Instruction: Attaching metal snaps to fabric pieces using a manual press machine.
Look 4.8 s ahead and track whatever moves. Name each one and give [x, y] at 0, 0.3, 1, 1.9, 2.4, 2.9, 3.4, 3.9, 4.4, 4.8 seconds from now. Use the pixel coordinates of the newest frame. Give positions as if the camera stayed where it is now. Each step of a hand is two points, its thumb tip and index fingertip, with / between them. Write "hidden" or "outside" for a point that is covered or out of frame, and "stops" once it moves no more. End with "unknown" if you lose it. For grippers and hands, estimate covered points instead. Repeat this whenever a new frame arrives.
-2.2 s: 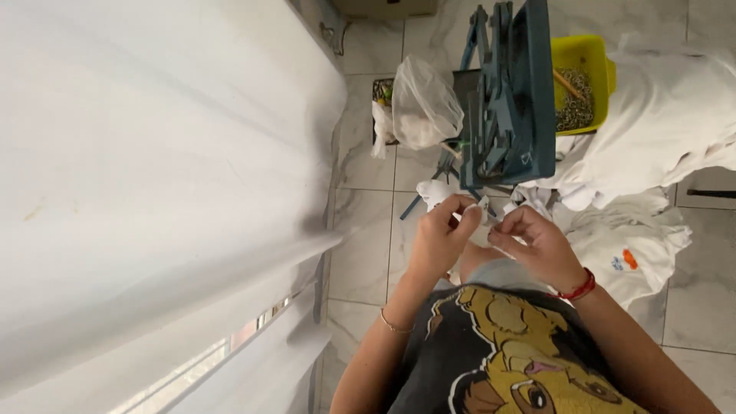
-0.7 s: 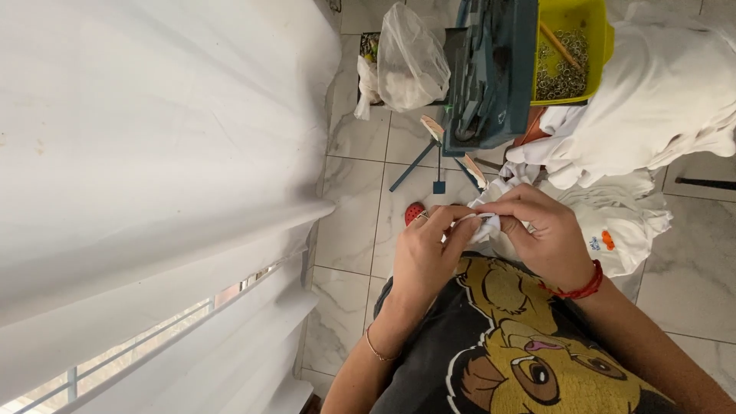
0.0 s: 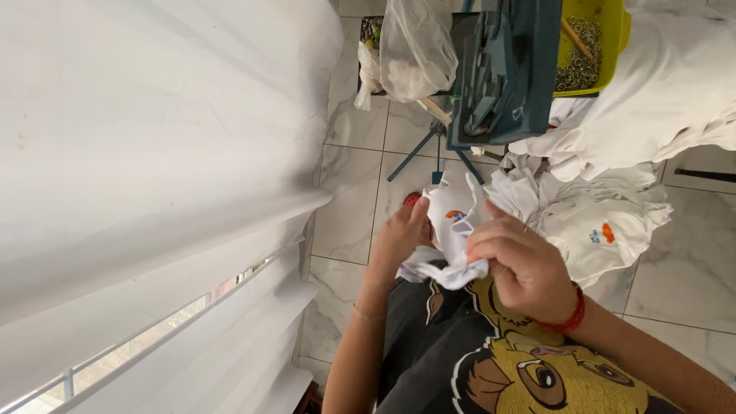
white baby garment with orange and blue print: [451, 236] [442, 264] [430, 220] [465, 202] [438, 206] [440, 182] [457, 189] [467, 215] [436, 181] [440, 191]
left hand: [434, 189]/[422, 218] [442, 210]/[441, 217] [436, 267]/[434, 244] [453, 225]/[443, 216] [467, 237]/[454, 229] [466, 209]/[451, 218] [477, 236]/[480, 213] [486, 257]/[492, 224] [471, 213]/[464, 190] [460, 203]/[466, 196]
right hand: [476, 256]/[467, 265] [459, 304]/[448, 322] [455, 211]/[452, 184] [537, 96]/[545, 108] [518, 77]/[519, 71] [508, 118]/[482, 120] [473, 146]/[477, 109] [561, 78]/[556, 72] [534, 75]/[539, 76] [479, 117]/[479, 122]

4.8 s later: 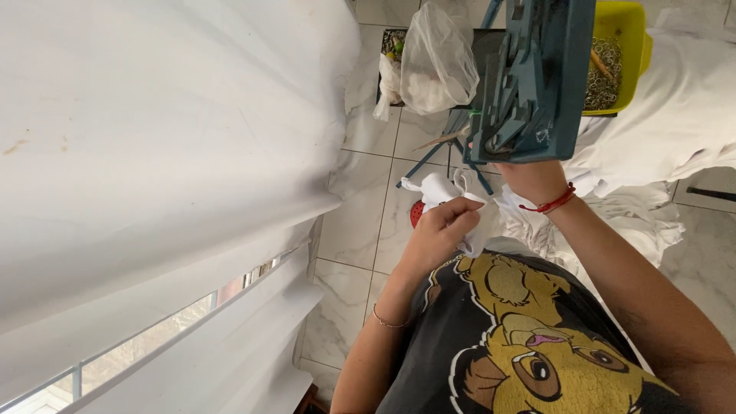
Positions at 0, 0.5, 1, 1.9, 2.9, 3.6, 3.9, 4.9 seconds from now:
white baby garment with orange and blue print: [458, 205] [469, 212] [477, 189] [474, 173] [477, 198] [479, 194] [473, 193] [462, 194]
left hand: [478, 218]/[483, 211] [481, 240]/[487, 219] [472, 171]/[471, 171] [470, 158]/[464, 163] [496, 210]/[496, 205] [496, 228]/[494, 224] [495, 225]/[492, 221] [482, 225]/[477, 222]
right hand: [497, 133]/[497, 138] [490, 181]/[467, 182] [492, 165]/[496, 154] [482, 150]/[490, 150] [547, 75]/[550, 93] [500, 159]/[510, 173] [521, 129]/[520, 143] [506, 133]/[499, 137]

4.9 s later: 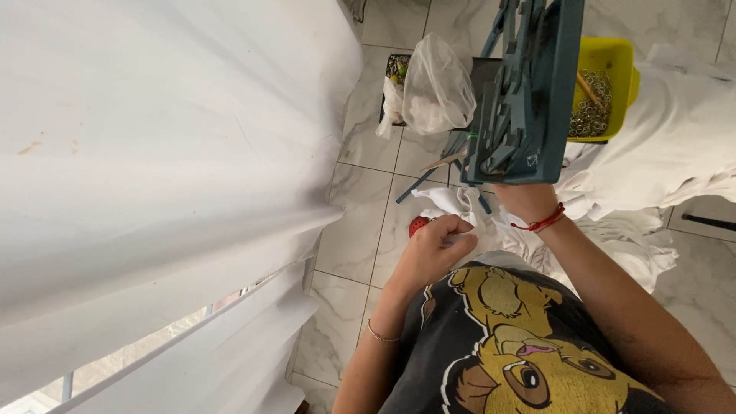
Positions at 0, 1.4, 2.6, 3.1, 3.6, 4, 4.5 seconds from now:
white baby garment with orange and blue print: [458, 212] [467, 235] [487, 259] [495, 257] [495, 255] [500, 249] [484, 208]
left hand: [475, 242]/[472, 239] [491, 292]/[476, 252] [459, 274]/[471, 270] [487, 276]/[483, 241] [501, 265]/[498, 254] [498, 248]/[491, 246] [475, 189]/[475, 191]
right hand: [501, 155]/[494, 159] [478, 261]/[478, 257] [545, 252]/[527, 231] [520, 281]/[503, 245] [523, 284]/[504, 239] [519, 261]/[510, 246] [491, 187]/[492, 181]

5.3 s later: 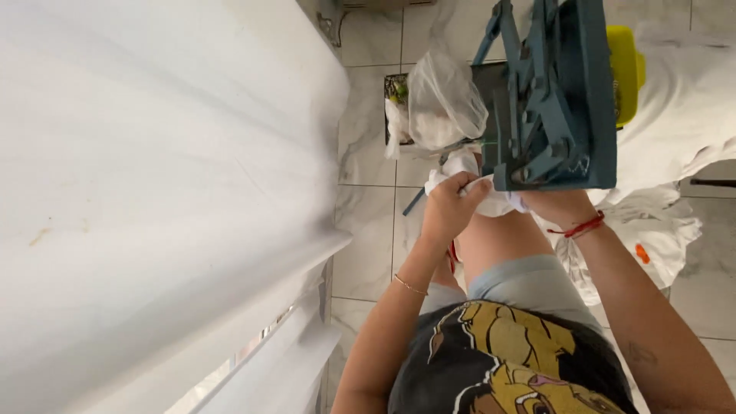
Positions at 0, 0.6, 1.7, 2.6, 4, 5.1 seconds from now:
white baby garment with orange and blue print: [489, 198] [491, 206] [536, 263] [533, 258] [496, 258] [505, 236]
left hand: [487, 186]/[482, 189] [485, 189]/[477, 189] [528, 276]/[515, 276] [518, 272]/[524, 265] [487, 270]/[487, 260] [492, 255]/[504, 254]
right hand: [515, 197]/[526, 183] [500, 208]/[513, 210] [545, 268]/[534, 257] [551, 248]/[528, 242] [563, 110]/[570, 123] [585, 97]/[579, 97]

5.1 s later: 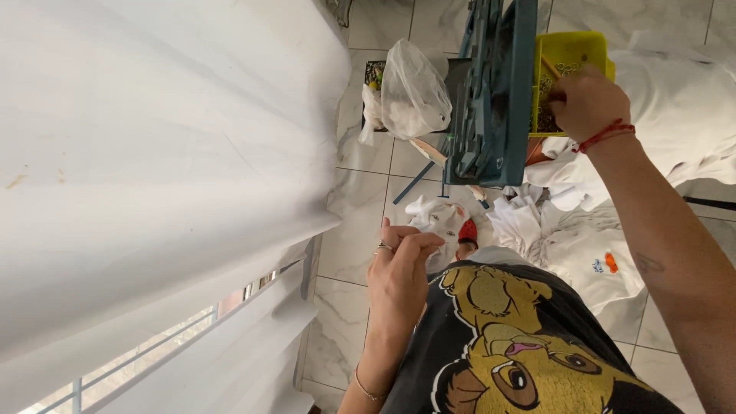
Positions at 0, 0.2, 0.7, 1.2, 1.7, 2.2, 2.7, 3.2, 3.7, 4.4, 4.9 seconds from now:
white baby garment with orange and blue print: [437, 224] [450, 224] [431, 225] [426, 230] [429, 230] [422, 242] [450, 247] [426, 222] [440, 253] [463, 216] [457, 201]
left hand: [424, 241]/[434, 241] [435, 244]/[444, 244] [440, 239]/[447, 245] [432, 246]/[434, 247] [432, 251]/[437, 258] [425, 269]/[432, 278] [430, 345]/[431, 317] [436, 265]/[439, 242] [440, 251]/[430, 237] [451, 198]/[452, 195] [446, 172]/[444, 176]
right hand: [554, 101]/[551, 101] [552, 106]/[559, 97] [492, 138]/[492, 140] [480, 159]/[481, 158] [444, 235]/[451, 212] [441, 239]/[441, 231] [466, 214]/[461, 208] [462, 213]/[453, 206] [440, 235]/[441, 239] [473, 204]/[475, 198] [457, 160]/[467, 168]

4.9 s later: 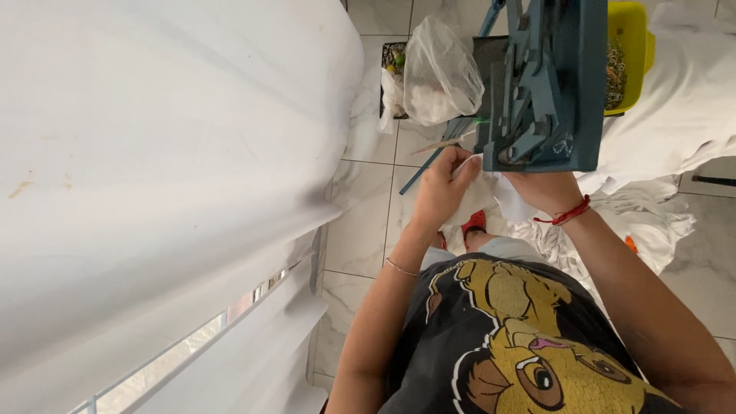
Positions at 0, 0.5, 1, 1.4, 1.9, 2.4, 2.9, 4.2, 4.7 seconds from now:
white baby garment with orange and blue print: [489, 190] [478, 178] [484, 195] [499, 195] [539, 222] [518, 217] [507, 218] [497, 219] [490, 221]
left hand: [475, 160]/[473, 164] [476, 161]/[473, 165] [481, 170]/[473, 171] [487, 183]/[482, 179] [493, 184]/[487, 201] [498, 198]/[499, 209] [488, 198]/[489, 207] [472, 199]/[474, 213] [466, 199]/[473, 206]
right hand: [489, 146]/[498, 154] [488, 147]/[495, 141] [490, 150]/[494, 128] [510, 196]/[509, 186] [602, 221]/[575, 203] [550, 89]/[557, 95] [492, 161]/[491, 158] [591, 75]/[591, 81] [488, 145]/[482, 144]

